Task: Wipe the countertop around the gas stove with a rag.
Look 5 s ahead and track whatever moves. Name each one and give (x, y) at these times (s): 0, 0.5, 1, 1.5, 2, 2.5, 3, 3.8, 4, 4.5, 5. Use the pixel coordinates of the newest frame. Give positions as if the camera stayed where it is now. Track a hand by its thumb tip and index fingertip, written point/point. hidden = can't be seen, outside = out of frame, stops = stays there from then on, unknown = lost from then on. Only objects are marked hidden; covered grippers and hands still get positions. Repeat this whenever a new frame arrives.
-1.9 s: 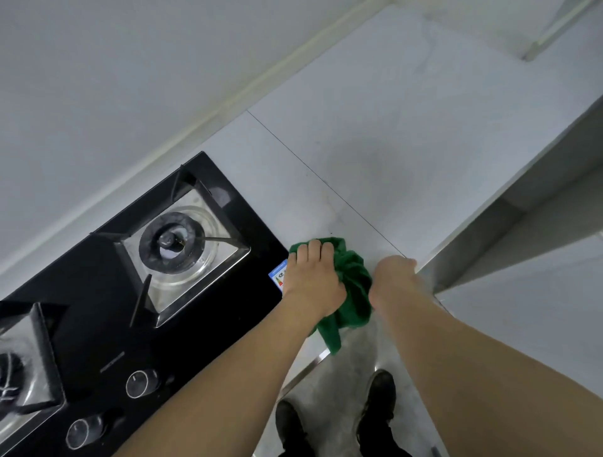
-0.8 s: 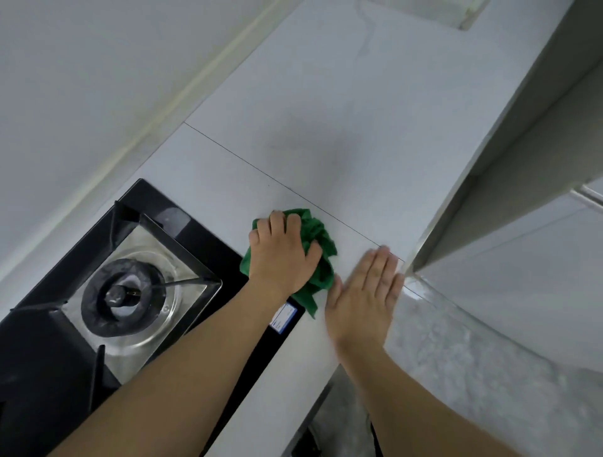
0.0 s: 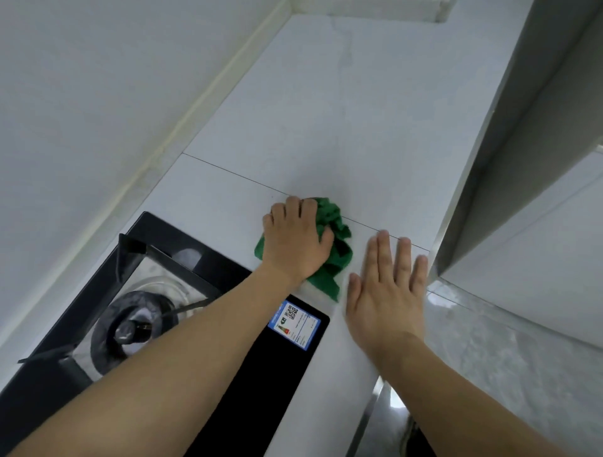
green cleaning rag: (309, 243) (295, 254) (282, 235) (284, 251) (259, 237) (326, 293) (309, 269) (285, 266) (213, 227) (200, 217) (186, 206)
left hand: (324, 228)/(306, 212) (305, 236)/(293, 214) (287, 213)/(267, 207) (294, 229)/(281, 213) (274, 220)/(253, 205) (346, 298)/(326, 273) (327, 265)/(304, 244) (307, 261)/(293, 239) (218, 212)/(199, 201) (211, 212)/(182, 192) (196, 192)/(169, 186)
right hand: (357, 271)/(379, 235) (349, 251)/(352, 215) (346, 249)/(349, 211) (346, 251)/(349, 216) (346, 253)/(349, 219) (379, 229)/(371, 199) (367, 233)/(361, 207) (311, 195)/(317, 172) (284, 225)/(284, 191) (277, 261)/(267, 230) (274, 262)/(269, 232)

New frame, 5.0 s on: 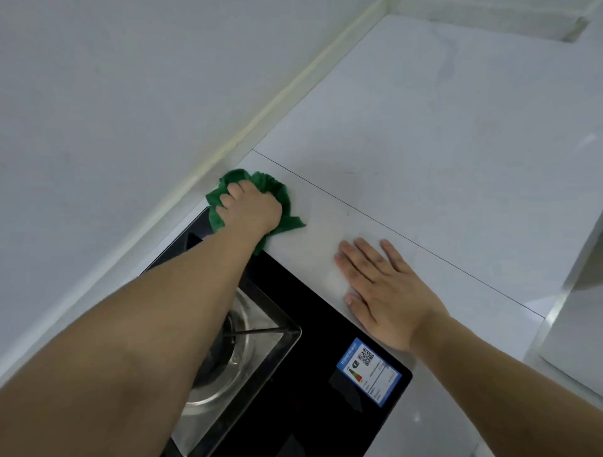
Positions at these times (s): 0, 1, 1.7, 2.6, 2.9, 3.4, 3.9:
green cleaning rag: (252, 207) (289, 210) (305, 209) (350, 253) (399, 289) (368, 279) (432, 320)
left hand: (265, 196)/(238, 183) (310, 198)/(290, 179) (313, 187)/(302, 190) (377, 241)/(348, 221) (429, 284)/(402, 251) (370, 266)/(353, 236) (429, 308)/(407, 283)
right hand: (348, 292)/(343, 255) (348, 293)/(343, 254) (347, 294)/(342, 255) (548, 312)/(541, 314) (530, 313)/(519, 324) (539, 325)/(548, 333) (565, 297)/(569, 298)

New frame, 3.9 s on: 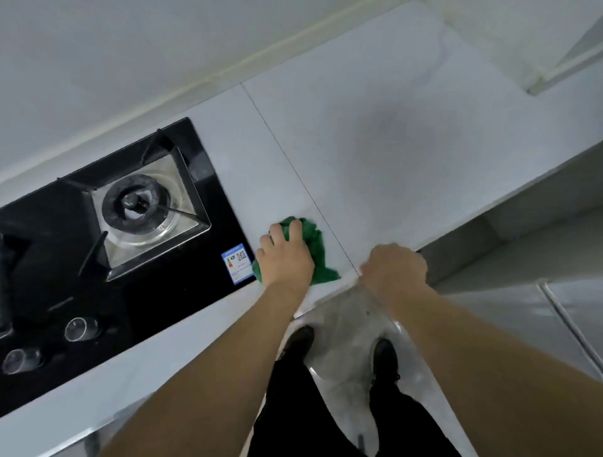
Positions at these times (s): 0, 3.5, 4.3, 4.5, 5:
green cleaning rag: (296, 253) (341, 212) (460, 167) (410, 206) (457, 180)
left hand: (296, 244)/(293, 225) (357, 228)/(376, 212) (484, 172)/(495, 161) (428, 220)/(453, 210) (474, 191)/(492, 182)
right hand: (374, 266)/(379, 268) (425, 239)/(428, 251) (496, 197)/(471, 194) (496, 199)/(471, 189) (494, 201)/(471, 187)

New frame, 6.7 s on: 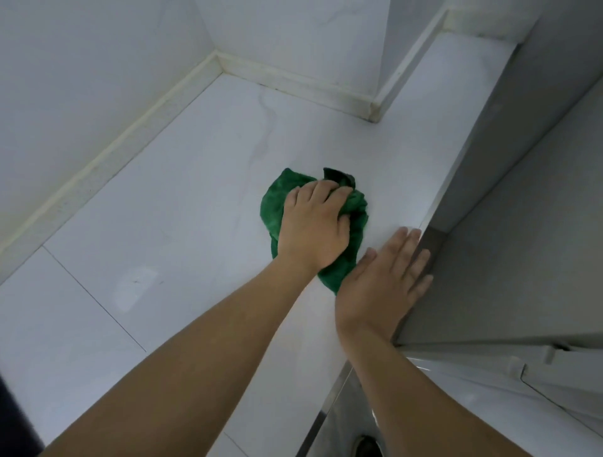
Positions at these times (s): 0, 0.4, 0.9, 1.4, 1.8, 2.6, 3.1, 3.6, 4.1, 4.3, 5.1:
green cleaning rag: (314, 223) (265, 303) (222, 412) (142, 305) (111, 281) (118, 258) (98, 230) (157, 299) (146, 260) (126, 209) (159, 201)
left hand: (342, 217)/(344, 197) (293, 297)/(301, 266) (249, 398)/(246, 355) (160, 283)/(153, 262) (121, 258)/(113, 248) (127, 237)/(115, 230) (110, 210)/(97, 207) (177, 276)/(164, 257) (162, 237)/(146, 224) (140, 190)/(126, 188) (174, 184)/(157, 178)
right hand: (377, 253)/(409, 231) (350, 248)/(376, 223) (298, 273)/(315, 243) (244, 272)/(274, 242) (244, 274)/(272, 244) (243, 272)/(272, 242) (245, 273)/(273, 243) (249, 272)/(273, 246) (274, 222)/(300, 199) (276, 222)/(301, 197) (277, 216)/(303, 198)

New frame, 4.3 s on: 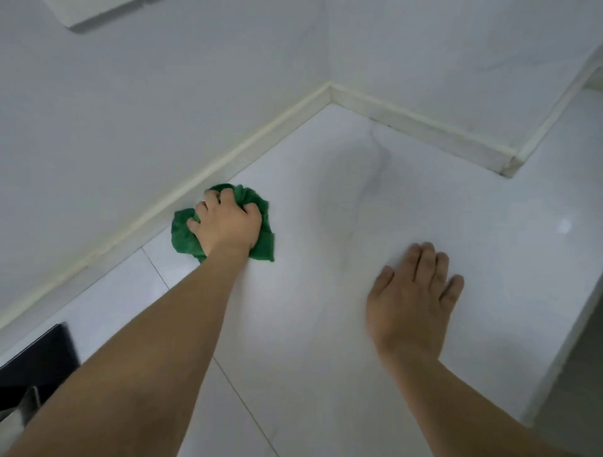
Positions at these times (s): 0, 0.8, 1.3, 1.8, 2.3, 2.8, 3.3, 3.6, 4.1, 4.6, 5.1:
green cleaning rag: (224, 224) (260, 222) (255, 203) (308, 204) (357, 217) (304, 222) (325, 236) (302, 157) (342, 138) (375, 164) (355, 209)
left hand: (244, 208)/(227, 203) (279, 209)/(261, 199) (272, 189)/(258, 182) (332, 194)/(327, 177) (384, 214)/(384, 198) (331, 212)/(326, 195) (357, 234)/(353, 213) (320, 145)/(307, 138) (362, 130)/(357, 118) (397, 167)/(406, 153) (378, 209)/(383, 191)
right hand: (393, 272)/(423, 248) (400, 266)/(424, 249) (403, 263)/(424, 246) (407, 261)/(427, 242) (408, 257)/(430, 240) (400, 214)/(425, 187) (398, 216)/(420, 191) (397, 219)/(419, 195) (396, 223)/(417, 201) (402, 211)/(424, 193) (472, 212)/(489, 192)

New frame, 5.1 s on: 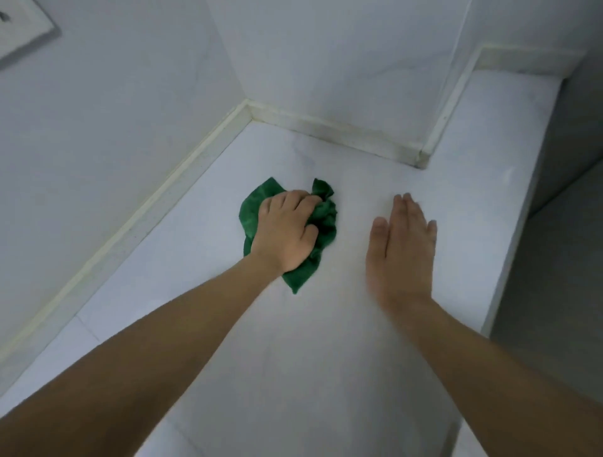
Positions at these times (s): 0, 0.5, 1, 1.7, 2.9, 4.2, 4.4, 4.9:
green cleaning rag: (288, 229) (331, 197) (306, 177) (363, 216) (488, 131) (393, 266) (331, 274) (265, 312)
left hand: (308, 226)/(312, 204) (357, 193)/(344, 182) (329, 165)/(313, 157) (387, 225)/(394, 201) (517, 125)/(517, 111) (420, 278)/(434, 245) (351, 277)/(363, 240) (291, 309)/(283, 268)
right hand: (384, 218)/(401, 193) (432, 244)/(463, 218) (434, 244)/(464, 218) (466, 232)/(476, 208) (535, 177)/(513, 184) (515, 265)/(491, 270) (509, 289)/(479, 299) (472, 346)/(474, 339)

